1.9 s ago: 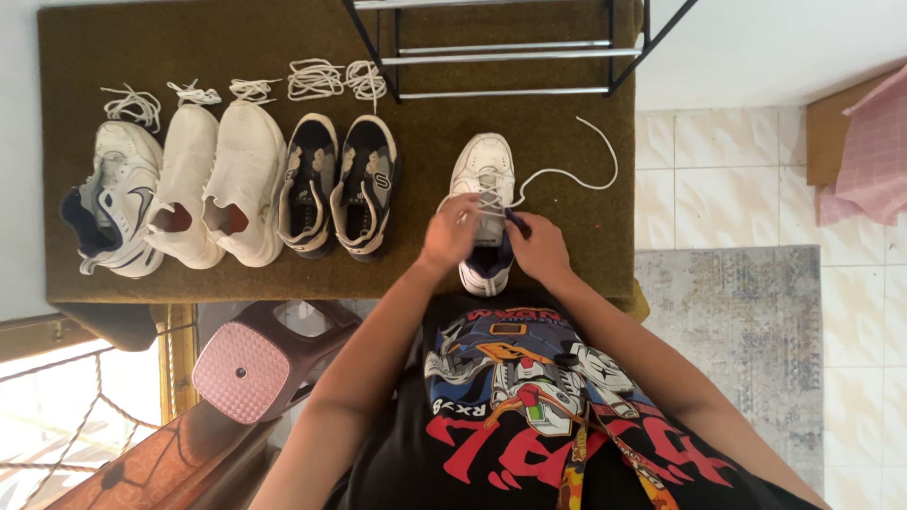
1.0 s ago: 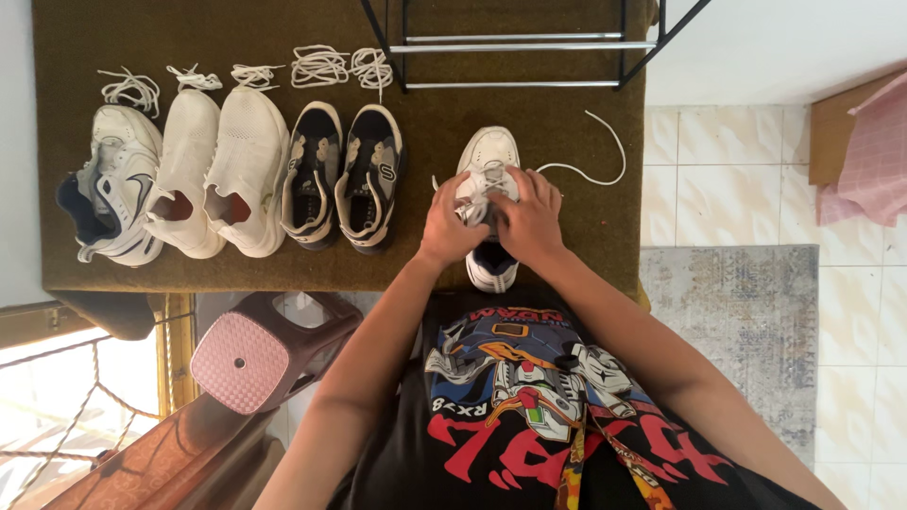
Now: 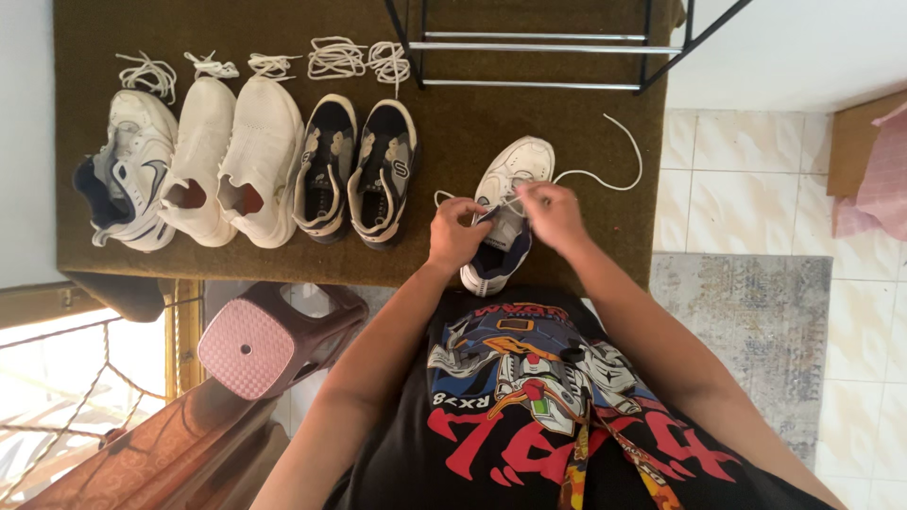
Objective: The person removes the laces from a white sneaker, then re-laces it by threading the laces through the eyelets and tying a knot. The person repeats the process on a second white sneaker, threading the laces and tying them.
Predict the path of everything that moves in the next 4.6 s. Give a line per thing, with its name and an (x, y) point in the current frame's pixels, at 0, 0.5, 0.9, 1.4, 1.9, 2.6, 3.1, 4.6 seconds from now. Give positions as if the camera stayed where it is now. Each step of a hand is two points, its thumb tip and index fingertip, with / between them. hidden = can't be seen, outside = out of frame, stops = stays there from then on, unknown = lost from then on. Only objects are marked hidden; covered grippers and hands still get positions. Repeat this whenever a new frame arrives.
white shoelace: (514, 191) (518, 197) (513, 193) (514, 190) (541, 199) (519, 191) (543, 198) (523, 193)
left hand: (488, 224)/(481, 212) (491, 223)/(483, 212) (493, 215)/(484, 205) (490, 214)/(490, 203) (490, 215)/(490, 205) (492, 228)/(498, 196) (493, 225)/(496, 196) (487, 223)/(481, 207)
right hand: (519, 186)/(525, 211) (522, 213)/(532, 215) (502, 212)/(507, 211) (499, 218)/(503, 214) (569, 193)/(568, 207) (507, 215)/(512, 211) (584, 195)/(583, 205) (519, 217)/(520, 219)

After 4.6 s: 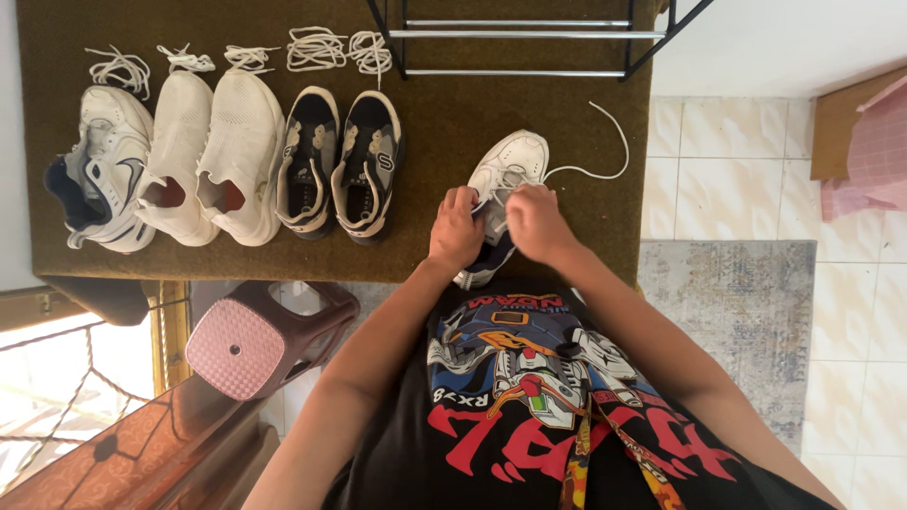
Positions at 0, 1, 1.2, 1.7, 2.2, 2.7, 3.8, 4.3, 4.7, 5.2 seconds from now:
white shoelace: (516, 186) (503, 187) (505, 185) (509, 181) (505, 183) (495, 180) (505, 181) (503, 182) (487, 185) (483, 183)
left hand: (481, 216)/(474, 200) (480, 193)/(467, 204) (488, 203)/(481, 176) (494, 186)/(495, 184) (511, 212)/(503, 205) (454, 159)/(467, 168) (507, 195)/(489, 168) (507, 198)/(498, 203) (444, 169)/(428, 195) (463, 199)/(459, 178)
right hand: (512, 210)/(514, 211) (513, 217)/(516, 193) (514, 216)/(516, 191) (515, 213)/(519, 190) (513, 217)/(516, 191) (515, 215)/(518, 190) (514, 215)/(516, 190) (513, 215)/(515, 191) (517, 214)/(519, 191) (500, 205)/(498, 189)

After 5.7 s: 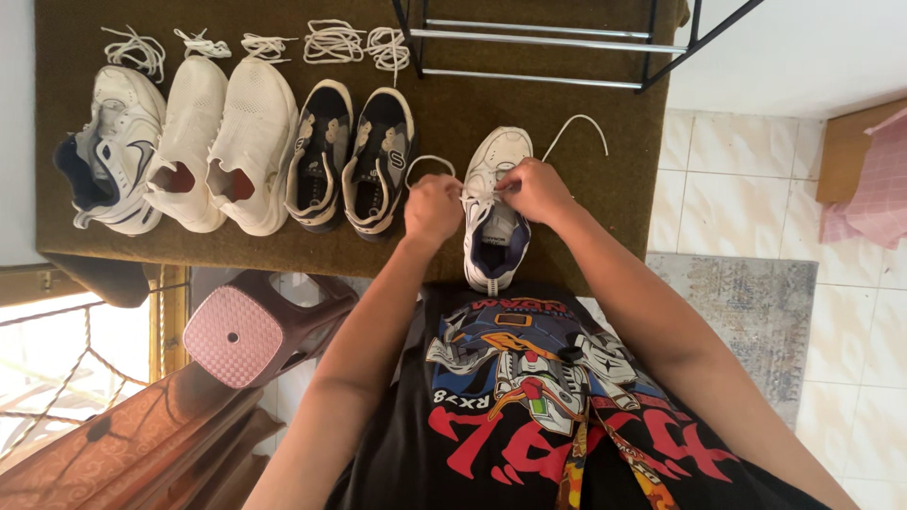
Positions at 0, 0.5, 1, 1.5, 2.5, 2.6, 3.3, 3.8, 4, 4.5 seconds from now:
white shoelace: (486, 184) (504, 187) (505, 182) (519, 174) (518, 178) (520, 171) (520, 183) (522, 176) (525, 171) (535, 178)
left hand: (457, 187)/(462, 185) (499, 209)/(493, 186) (497, 209)/(488, 190) (495, 208)/(488, 192) (495, 208)/(487, 187) (495, 209)/(488, 190) (509, 172)/(506, 171) (510, 205)/(501, 179) (500, 205)/(501, 189) (505, 215)/(497, 190)
right hand: (503, 195)/(500, 187) (517, 175)/(514, 175) (514, 185)/(509, 171) (550, 155)/(553, 155) (519, 164)/(520, 163) (547, 141)/(548, 143) (505, 199)/(502, 179) (522, 155)/(519, 183) (541, 134)/(543, 170) (550, 155)/(547, 181)

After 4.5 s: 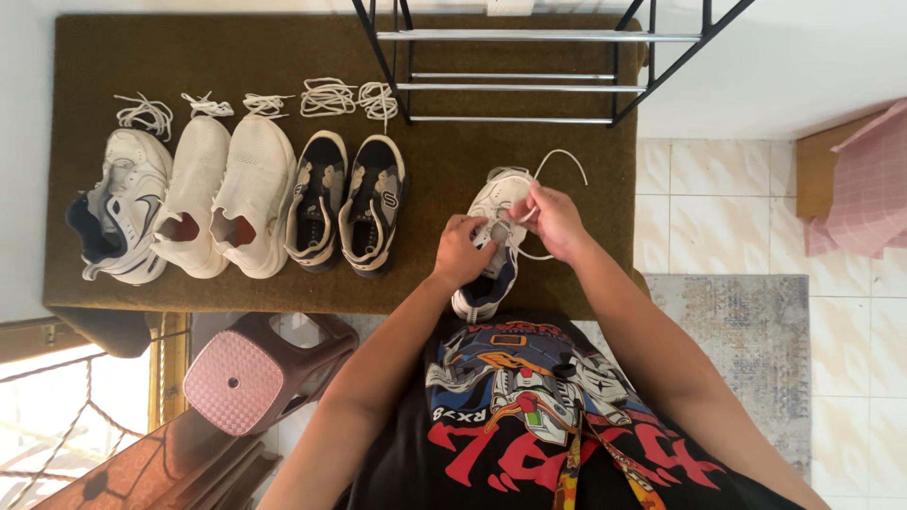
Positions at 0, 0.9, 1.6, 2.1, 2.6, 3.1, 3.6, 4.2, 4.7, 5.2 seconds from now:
white shoelace: (520, 207) (529, 197) (518, 208) (516, 203) (503, 206) (492, 208) (485, 200) (496, 200) (493, 201) (477, 194)
left hand: (494, 243)/(486, 220) (494, 246)/(490, 221) (505, 237)/(500, 234) (492, 220)/(499, 224) (497, 222)/(498, 225) (497, 224)/(500, 220) (484, 200)/(488, 220) (487, 208)/(491, 205) (493, 208)/(485, 223) (461, 186)/(467, 209)
right hand: (532, 185)/(532, 209) (538, 192)/(543, 193) (508, 250)/(513, 235) (507, 238)/(510, 233) (506, 217)/(504, 214) (502, 217)/(503, 211) (504, 229)/(500, 218) (500, 193)/(495, 188) (497, 197)/(492, 190) (494, 236)/(494, 229)

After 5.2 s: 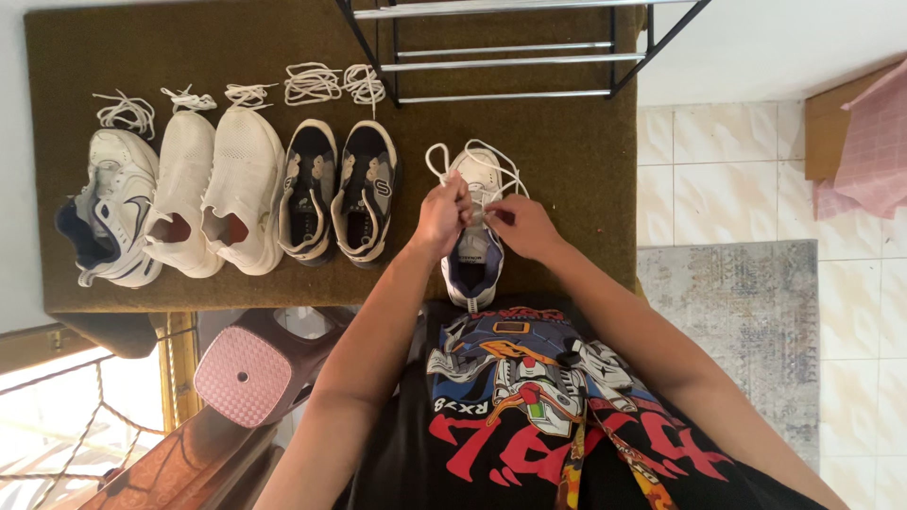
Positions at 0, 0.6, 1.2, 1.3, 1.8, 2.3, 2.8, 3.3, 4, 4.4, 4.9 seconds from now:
white shoelace: (469, 180) (480, 190) (466, 191) (467, 191) (470, 194) (471, 197) (495, 206) (482, 202) (459, 205) (451, 195) (465, 196)
left hand: (452, 173)/(459, 197) (477, 208)/(473, 206) (435, 188)/(438, 199) (440, 197)/(435, 201) (448, 204)/(445, 188) (494, 229)/(494, 209) (493, 214)/(489, 225) (488, 217)/(485, 204) (464, 185)/(475, 215) (449, 173)/(452, 196) (487, 204)/(492, 194)
right hand: (489, 222)/(488, 215) (484, 212)/(480, 203) (489, 221)/(491, 216) (490, 222)/(495, 217) (507, 212)/(510, 209) (500, 219)/(511, 218) (515, 216)/(515, 203) (499, 211)/(499, 204) (496, 217)/(488, 202) (491, 215)/(490, 213) (483, 198)/(481, 191)

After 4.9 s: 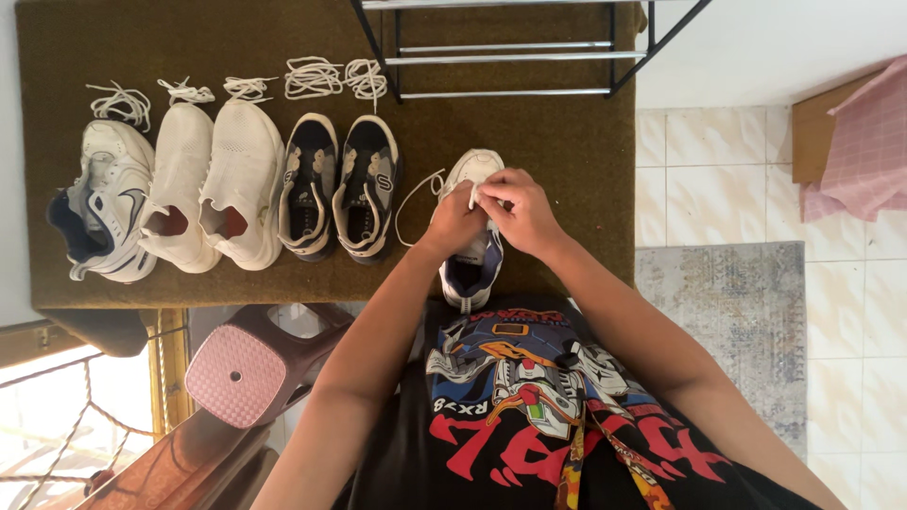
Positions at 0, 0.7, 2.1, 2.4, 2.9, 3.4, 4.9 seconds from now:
white shoelace: (465, 195) (438, 184) (444, 201) (416, 203) (451, 212) (464, 224) (486, 194)
left hand: (487, 204)/(492, 193) (442, 166)/(441, 198) (462, 214)/(455, 217) (403, 189)/(417, 199) (490, 263)/(487, 227) (452, 212)/(448, 211) (464, 224)/(443, 202)
right hand: (484, 197)/(482, 190) (481, 216)/(481, 195) (494, 212)/(490, 196) (498, 217)/(490, 195) (479, 223)/(470, 208) (474, 222)/(472, 208) (542, 169)/(540, 140)

